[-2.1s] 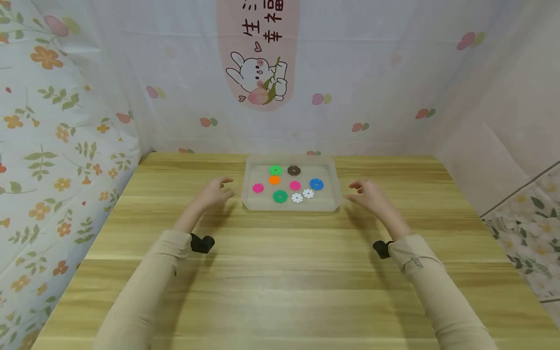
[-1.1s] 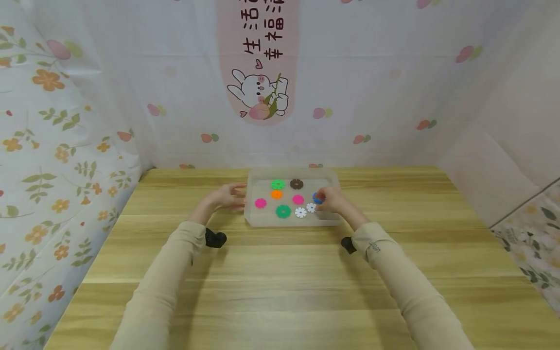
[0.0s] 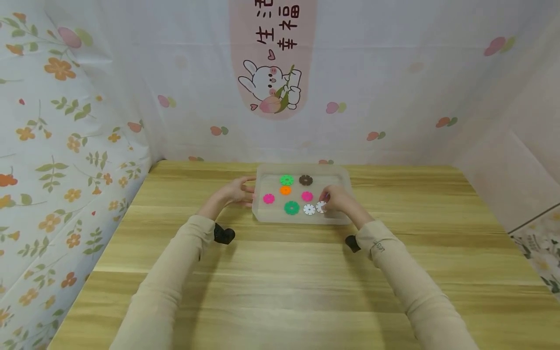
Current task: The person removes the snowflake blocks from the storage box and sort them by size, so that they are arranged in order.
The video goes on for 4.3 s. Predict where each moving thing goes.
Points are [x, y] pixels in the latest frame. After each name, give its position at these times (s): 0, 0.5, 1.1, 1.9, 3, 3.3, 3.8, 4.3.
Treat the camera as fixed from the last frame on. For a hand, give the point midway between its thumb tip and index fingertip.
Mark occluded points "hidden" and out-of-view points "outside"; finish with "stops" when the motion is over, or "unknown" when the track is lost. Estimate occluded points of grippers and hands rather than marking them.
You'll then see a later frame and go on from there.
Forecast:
white snowflake block: [321, 207] [301, 206] [257, 226] [235, 247] stops
right hand: [326, 207] [307, 205] [261, 227] [241, 246] [303, 205] [312, 208] [313, 211] [311, 205]

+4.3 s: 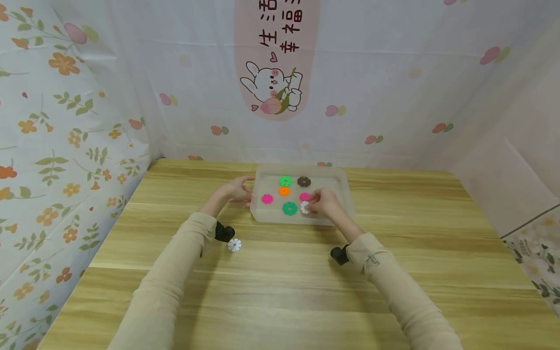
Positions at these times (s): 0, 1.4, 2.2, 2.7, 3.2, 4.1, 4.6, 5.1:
white snowflake block: [305, 207] [251, 245] stops
pink snowflake block: [304, 196] [304, 196] [304, 196] [304, 196] [304, 198] [305, 199] [293, 205] [272, 234]
right hand: [309, 206] [255, 246] [275, 224] [301, 200] [308, 199] [309, 200] [295, 208] [276, 234]

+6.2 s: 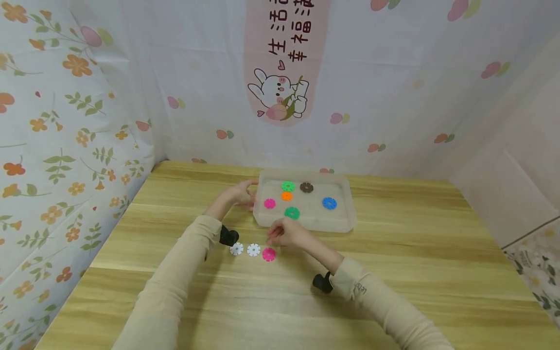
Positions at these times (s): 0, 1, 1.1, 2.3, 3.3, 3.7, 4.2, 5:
pink snowflake block: [270, 203] [270, 203] [268, 204] [273, 204] [285, 250] stops
right hand: [271, 241] [275, 203] [275, 204] [277, 204] [287, 251] [288, 250] [293, 207] [290, 197]

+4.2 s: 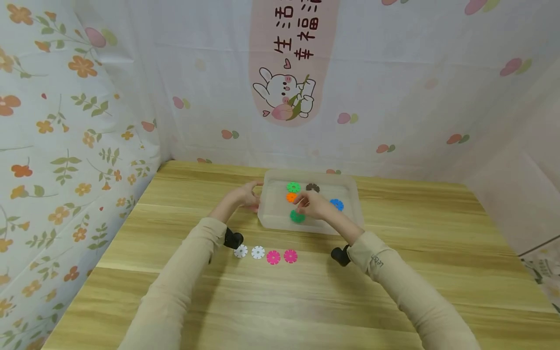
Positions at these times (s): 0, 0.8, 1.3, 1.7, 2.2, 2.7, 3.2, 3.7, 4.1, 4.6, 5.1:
orange snowflake block: [291, 197] [291, 198] [290, 201] [291, 202] [300, 205] [304, 223] [309, 253] [307, 259] stops
right hand: [299, 209] [295, 198] [293, 202] [297, 200] [304, 204] [310, 223] [314, 253] [312, 256] [307, 226] [302, 215] [301, 217]

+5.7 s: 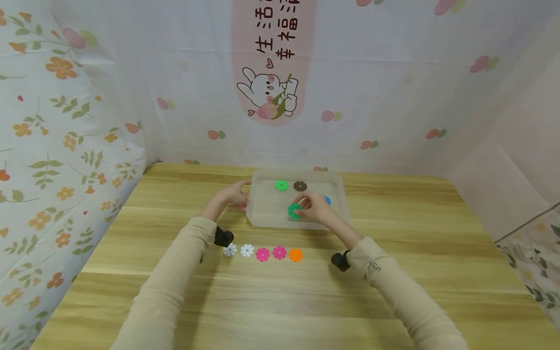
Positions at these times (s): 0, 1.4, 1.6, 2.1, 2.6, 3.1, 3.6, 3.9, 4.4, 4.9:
dark green snowflake block: [296, 211] [314, 257] stops
blue snowflake block: [326, 200] [326, 200] [326, 200] [326, 200] [322, 202] [321, 203] [324, 208] [326, 208] [332, 219] [336, 252]
right hand: [298, 210] [317, 252] [317, 245] [323, 211] [324, 202] [324, 201] [327, 207] [330, 207] [337, 219] [340, 251]

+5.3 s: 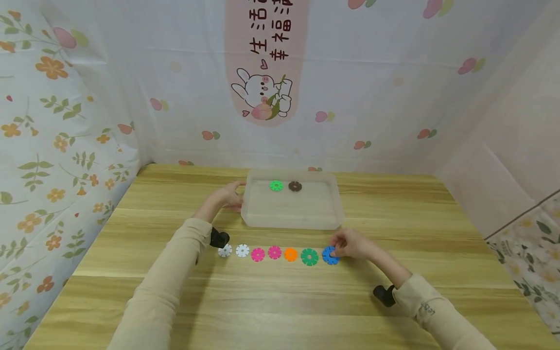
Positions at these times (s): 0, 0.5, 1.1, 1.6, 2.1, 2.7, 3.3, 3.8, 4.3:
brown snowflake block: [295, 186] [295, 186] [295, 186] [294, 189] [300, 192] [304, 192] [319, 200] [337, 213] [353, 246]
right hand: [335, 254] [329, 229] [304, 191] [297, 191] [303, 192] [308, 190] [323, 198] [345, 212] [358, 243]

